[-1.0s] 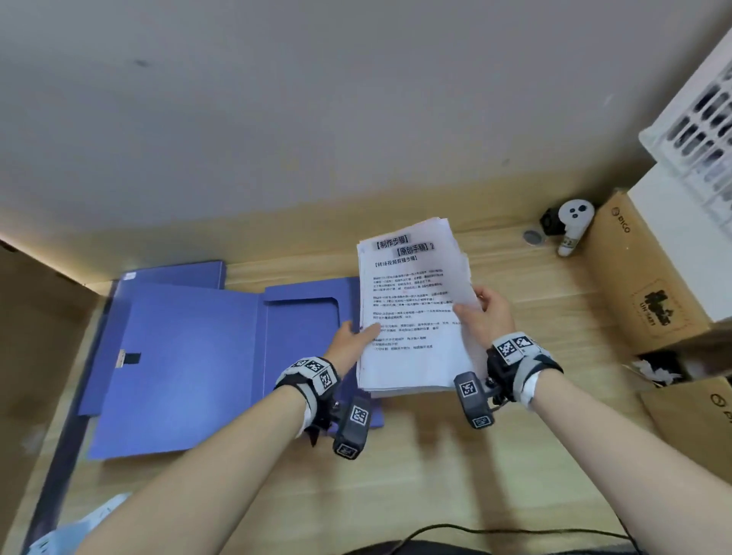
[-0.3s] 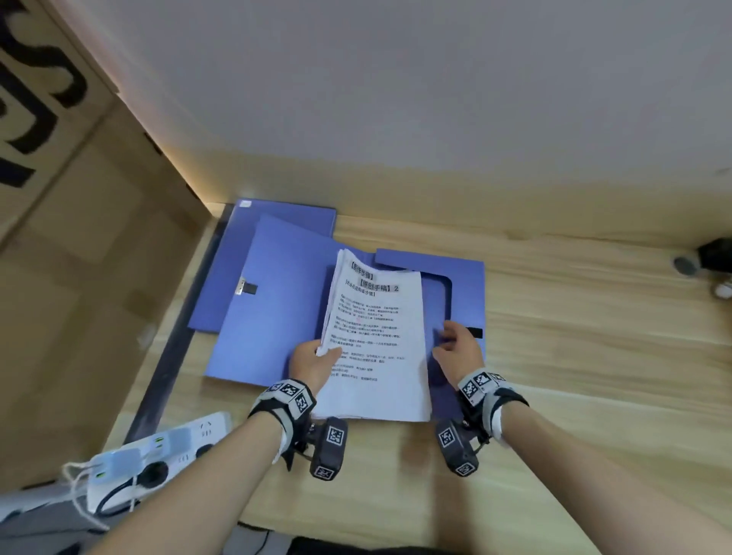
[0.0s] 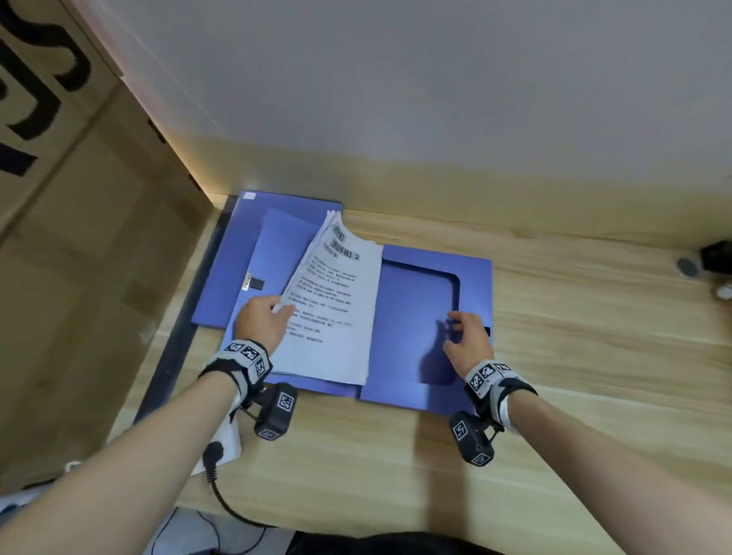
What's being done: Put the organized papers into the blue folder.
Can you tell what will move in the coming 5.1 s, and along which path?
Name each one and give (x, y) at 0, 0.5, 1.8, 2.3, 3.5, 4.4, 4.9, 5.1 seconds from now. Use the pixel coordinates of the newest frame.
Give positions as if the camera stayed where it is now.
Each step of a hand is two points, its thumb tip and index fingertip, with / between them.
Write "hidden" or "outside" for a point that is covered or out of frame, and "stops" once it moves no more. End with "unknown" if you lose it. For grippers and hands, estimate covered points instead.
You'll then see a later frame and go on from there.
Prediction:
stack of printed white papers: (331, 304) (356, 317) (408, 326) (416, 327) (425, 330) (440, 329) stops
blue box folder: (372, 318) (361, 323) (359, 322) (362, 322) (367, 322) (381, 319) (384, 323) (389, 325)
left hand: (292, 306)/(293, 314) (319, 317)/(314, 332) (380, 331)/(374, 318) (394, 337)/(394, 322) (413, 303)/(406, 279) (436, 342)/(420, 323) (301, 301)/(268, 274) (293, 306)/(282, 291)
right hand: (452, 343)/(450, 318) (453, 342)/(450, 320) (467, 353)/(459, 341) (461, 357)/(451, 352) (482, 335)/(472, 317) (507, 367)/(505, 334) (483, 360)/(491, 330) (485, 376)/(491, 351)

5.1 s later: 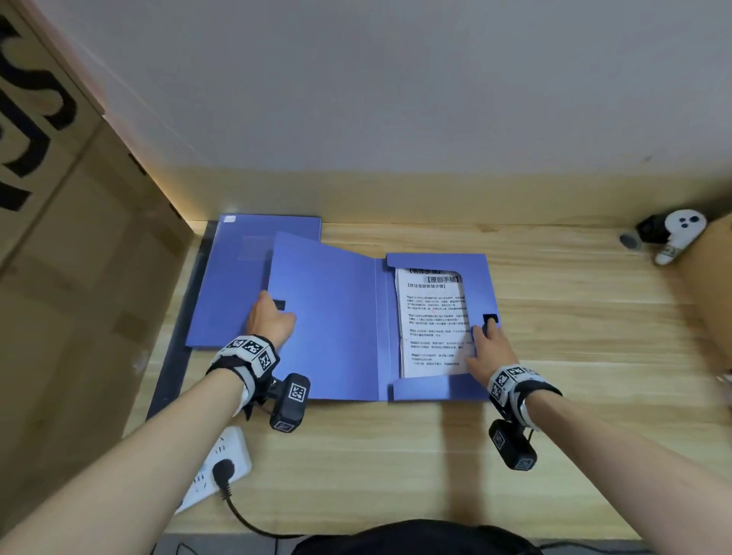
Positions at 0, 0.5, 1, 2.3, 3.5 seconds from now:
blue box folder: (380, 324) (437, 323) (458, 316) (429, 314) (261, 277)
left hand: (289, 314)/(276, 302) (396, 304)/(401, 259) (490, 300)/(465, 281) (392, 315)/(382, 299) (215, 283)/(197, 265)
right hand: (474, 357)/(475, 335) (486, 357)/(480, 331) (506, 341)/(498, 330) (481, 319)/(479, 320) (311, 279)/(304, 269)

